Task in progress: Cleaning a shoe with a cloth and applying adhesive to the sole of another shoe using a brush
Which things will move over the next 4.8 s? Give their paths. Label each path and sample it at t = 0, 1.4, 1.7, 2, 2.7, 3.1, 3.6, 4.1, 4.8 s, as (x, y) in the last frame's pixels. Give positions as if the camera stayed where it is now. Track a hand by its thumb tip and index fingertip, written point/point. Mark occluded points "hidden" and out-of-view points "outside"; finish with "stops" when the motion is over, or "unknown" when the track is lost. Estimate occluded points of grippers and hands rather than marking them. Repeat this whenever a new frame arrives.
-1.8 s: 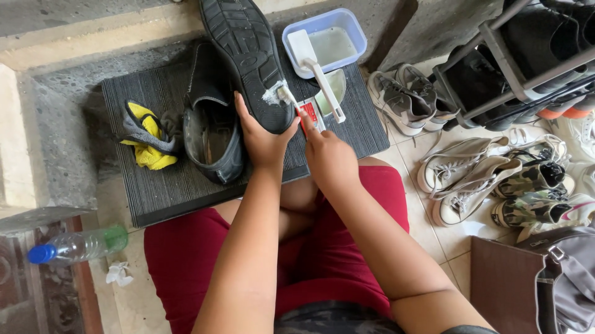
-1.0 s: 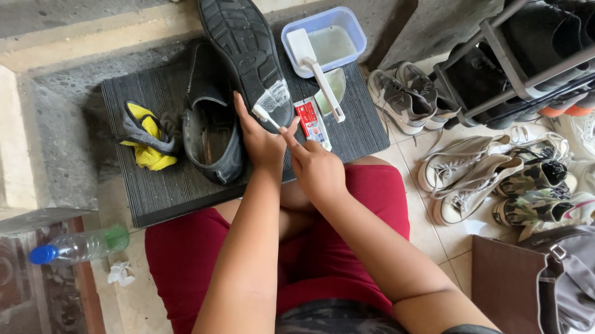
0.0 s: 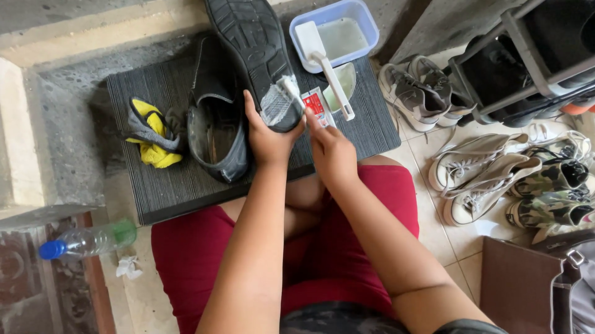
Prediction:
white toothbrush: (303, 106) (289, 145) (310, 121) (314, 124) (303, 143) (312, 135) (312, 120) (294, 103) (285, 120)
right hand: (313, 136)/(307, 117) (305, 167)/(295, 151) (318, 148)/(312, 132) (322, 150)/(319, 131) (315, 167)/(308, 149) (323, 162)/(317, 143) (318, 150)/(314, 130) (302, 135)/(298, 112) (296, 149)/(288, 126)

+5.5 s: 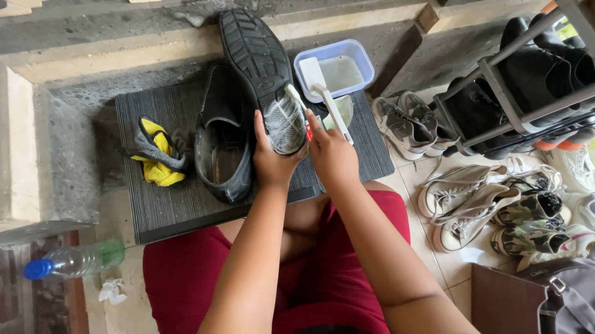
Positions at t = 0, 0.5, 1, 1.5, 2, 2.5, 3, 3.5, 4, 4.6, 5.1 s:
white toothbrush: (304, 109) (301, 104) (298, 99) (295, 98) (293, 96) (275, 100) (276, 105) (272, 105) (277, 106) (294, 104) (368, 113)
right hand: (315, 141)/(309, 113) (312, 132)/(306, 110) (308, 127)/(300, 103) (302, 124)/(296, 102) (302, 123)/(294, 100) (287, 129)/(280, 123) (290, 131)/(281, 114) (290, 131)/(277, 113) (293, 132)/(283, 118) (304, 135)/(298, 113) (371, 143)/(373, 118)

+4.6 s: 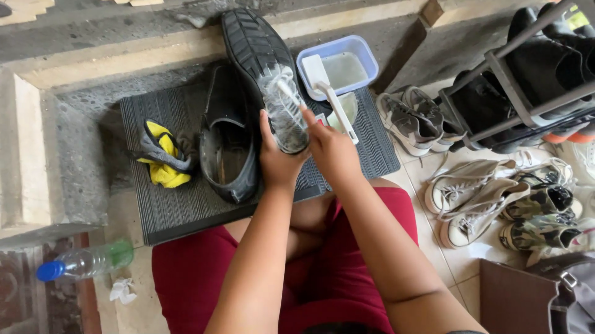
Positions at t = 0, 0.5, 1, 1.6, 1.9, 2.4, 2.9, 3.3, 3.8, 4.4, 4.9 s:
black shoe with treaded sole: (267, 79) (271, 78) (286, 72) (281, 73) (281, 73) (281, 74) (277, 81) (267, 81) stops
white toothbrush: (299, 103) (375, 110) (366, 122) (359, 118) (352, 127) (359, 130) (370, 109) (298, 81) (280, 98) (294, 81) (295, 81)
left hand: (315, 142)/(263, 112) (313, 141)/(262, 114) (329, 129)/(281, 106) (327, 131)/(278, 108) (327, 132)/(278, 110) (327, 132)/(277, 109) (319, 139)/(266, 112) (308, 150)/(260, 116) (302, 144)/(262, 115) (307, 150)/(264, 114) (306, 144)/(262, 111)
right hand: (310, 134)/(303, 112) (378, 141)/(380, 115) (371, 148)/(368, 125) (365, 142)/(361, 123) (361, 150)/(355, 132) (366, 146)/(360, 133) (382, 132)/(373, 117) (311, 114)/(303, 88) (295, 135)/(287, 112) (301, 109)/(295, 83) (303, 114)/(299, 84)

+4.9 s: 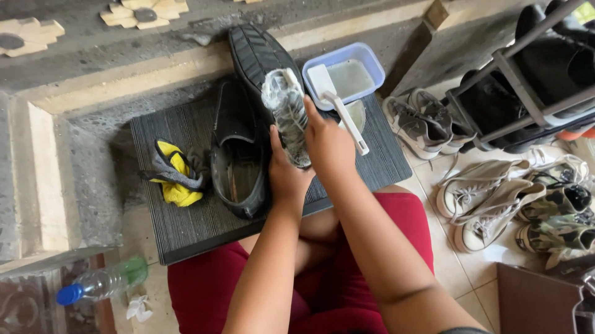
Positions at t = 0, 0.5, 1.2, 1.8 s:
white toothbrush: (302, 94) (288, 107) (297, 82) (288, 77)
right hand: (311, 126)/(307, 97) (297, 140)/(291, 115) (303, 113)/(300, 87) (297, 105)/(292, 78)

